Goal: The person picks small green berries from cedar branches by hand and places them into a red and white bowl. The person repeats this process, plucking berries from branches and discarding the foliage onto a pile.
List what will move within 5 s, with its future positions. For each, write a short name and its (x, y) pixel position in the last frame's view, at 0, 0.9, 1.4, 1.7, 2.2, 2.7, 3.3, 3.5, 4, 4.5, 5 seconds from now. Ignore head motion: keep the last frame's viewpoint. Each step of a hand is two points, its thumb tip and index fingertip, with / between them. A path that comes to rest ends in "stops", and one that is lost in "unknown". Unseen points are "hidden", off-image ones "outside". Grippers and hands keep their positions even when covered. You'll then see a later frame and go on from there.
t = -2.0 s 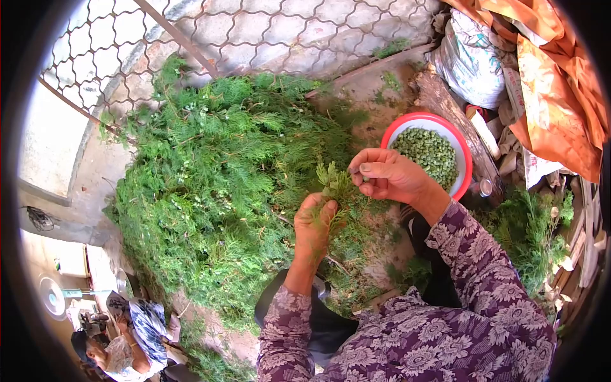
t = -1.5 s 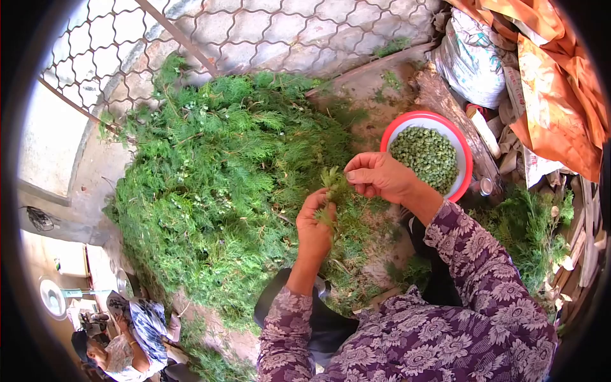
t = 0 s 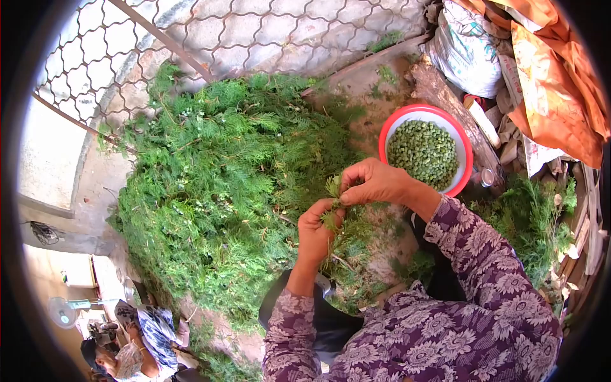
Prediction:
small cedar sprig: (333, 204) (329, 203) (331, 204) (330, 203) (332, 204) (336, 204) (345, 215) (345, 225) (346, 235) (337, 229) (336, 233)
left hand: (342, 212)/(342, 207) (336, 209)/(335, 204) (338, 210)/(337, 205) (336, 209)/(336, 203) (331, 211)/(330, 204) (335, 212)/(335, 206) (340, 214)/(340, 207) (341, 213)/(341, 210) (343, 225)/(343, 223) (332, 215)/(335, 214) (336, 223)/(338, 221)
right hand: (345, 201)/(347, 199) (346, 207)/(341, 206) (345, 211)/(346, 202) (344, 204)/(344, 203) (341, 196)/(344, 200) (346, 199)/(345, 202) (351, 178)/(350, 183) (352, 203)/(353, 203) (355, 213)/(353, 215) (353, 206)/(345, 203) (359, 210)/(354, 215)

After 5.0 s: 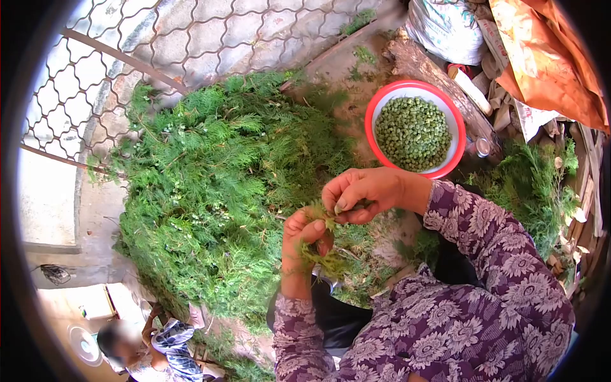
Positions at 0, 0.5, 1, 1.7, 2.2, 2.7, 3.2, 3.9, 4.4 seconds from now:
small cedar sprig: (323, 234) (323, 235) (284, 214) (290, 220) (336, 220) hidden hidden hidden hidden
left hand: (322, 223)/(325, 220) (317, 210)/(318, 210) (270, 204)/(281, 199) (269, 205)/(284, 200) (236, 217)/(243, 208) (225, 226)/(234, 216) (194, 244)/(202, 235) (194, 252)/(202, 240) (199, 246)/(208, 234)
right hand: (342, 208)/(338, 213) (333, 210)/(337, 212) (418, 112)/(415, 98) (321, 238)/(311, 224) (367, 224)/(369, 221) (374, 240)/(374, 235) (360, 243)/(363, 238) (334, 207)/(327, 194) (351, 212)/(353, 212)

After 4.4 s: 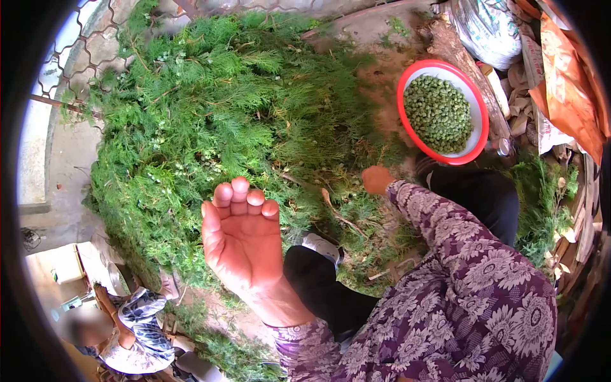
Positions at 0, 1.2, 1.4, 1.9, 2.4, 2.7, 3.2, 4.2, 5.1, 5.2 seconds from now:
large feathery cedar branch: hidden (347, 129) (345, 128) (356, 123) (367, 117) (363, 123) (384, 127) (441, 126) (422, 129) (421, 132)
left hand: (202, 209)/(223, 190) (334, 133)/(322, 132) (348, 129)/(337, 114) (383, 137)/(370, 104) (389, 127)/(383, 102) (385, 129)/(381, 103) (321, 133)/(324, 107) (402, 155)/(386, 130) (408, 141)/(406, 130) (411, 145)/(410, 136)
right hand: (369, 183)/(370, 182) (409, 154)/(403, 131) (416, 164)/(402, 136) (435, 146)/(424, 127) (431, 133)/(427, 128) (425, 125)/(422, 126) (450, 95)/(441, 82) (443, 122)/(444, 133) (434, 141)/(424, 129) (430, 143)/(422, 129)

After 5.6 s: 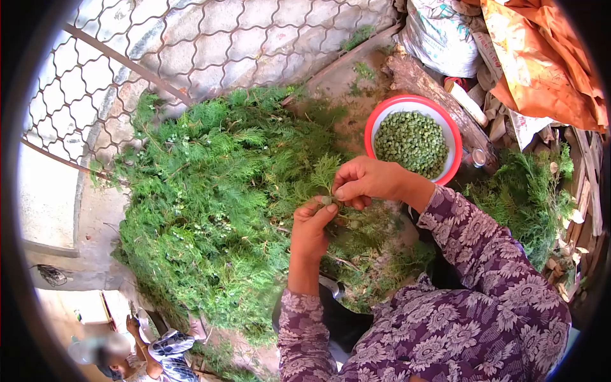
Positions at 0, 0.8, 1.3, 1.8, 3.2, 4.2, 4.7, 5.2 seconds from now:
large feathery cedar branch: (334, 191) (331, 195) (316, 186) (318, 184) (304, 195) (322, 195) (310, 189) (298, 185)
small green cedar berry: hidden hidden hidden hidden hidden (331, 201) (324, 191) (337, 186)
left hand: (333, 204)/(333, 201) (337, 201)/(339, 200) (307, 197)/(306, 194) (310, 192)/(309, 189) (278, 190)/(285, 186) (323, 201)/(318, 196) (318, 195)/(312, 192) (297, 196)/(297, 191)
right hand: (340, 197)/(340, 198) (333, 200)/(342, 198) (392, 128)/(391, 114) (334, 192)/(338, 190) (327, 218)/(326, 212) (350, 160)/(343, 165) (330, 189)/(334, 196) (338, 180)/(332, 181)

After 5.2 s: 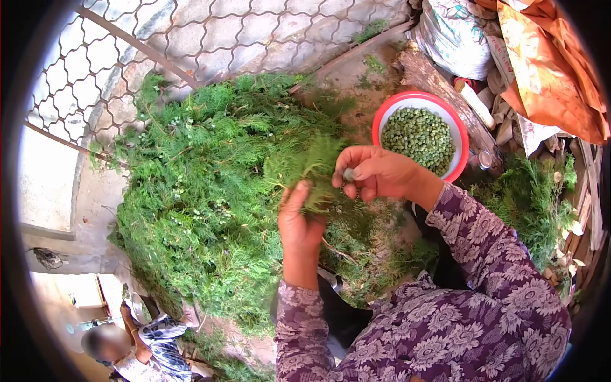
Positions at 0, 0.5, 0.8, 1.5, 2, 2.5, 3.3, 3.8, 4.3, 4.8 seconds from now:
large feathery cedar branch: (307, 172) (298, 171) (299, 173) (308, 176) (324, 178) (532, 149) hidden hidden hidden hidden
left hand: (305, 183)/(305, 178) (253, 185)/(260, 181) (252, 184)/(264, 171) (276, 181)/(283, 169) (291, 183)/(299, 171) (279, 200)/(291, 192) (270, 223)/(273, 219) (338, 232)/(339, 231) (337, 233)/(338, 231) (340, 236)/(341, 235)
right hand: (351, 169)/(344, 170) (339, 207)/(335, 199) (342, 212)/(344, 214) (341, 194)/(342, 191) (342, 209)/(339, 196) (539, 168)/(536, 170) (363, 181)/(366, 187) (355, 196)/(364, 195) (378, 164)/(375, 160) (354, 195)/(349, 191)

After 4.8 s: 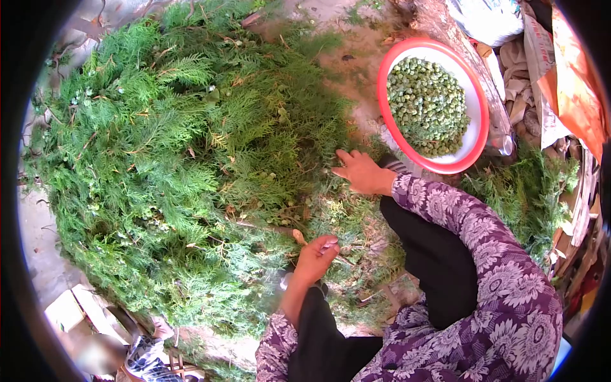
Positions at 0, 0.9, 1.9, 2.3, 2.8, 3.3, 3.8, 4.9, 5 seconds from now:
handful of green berries: hidden hidden hidden (360, 166) (344, 140) (352, 155) hidden hidden hidden
left hand: (338, 248)/(336, 243) (343, 246)/(341, 241) (347, 244)/(344, 238) (345, 245)/(344, 239) (345, 246)/(344, 240) (345, 244)/(343, 240) (344, 244)/(343, 239) (164, 149)/(147, 98) (166, 136)/(157, 82)
right hand: (350, 180)/(341, 173) (356, 163)/(351, 162) (362, 173)/(358, 166) (364, 170)/(360, 168) (344, 147)/(344, 140) (352, 147)/(348, 149) (355, 151)/(352, 152) (374, 210)/(367, 199) (375, 209)/(369, 199)

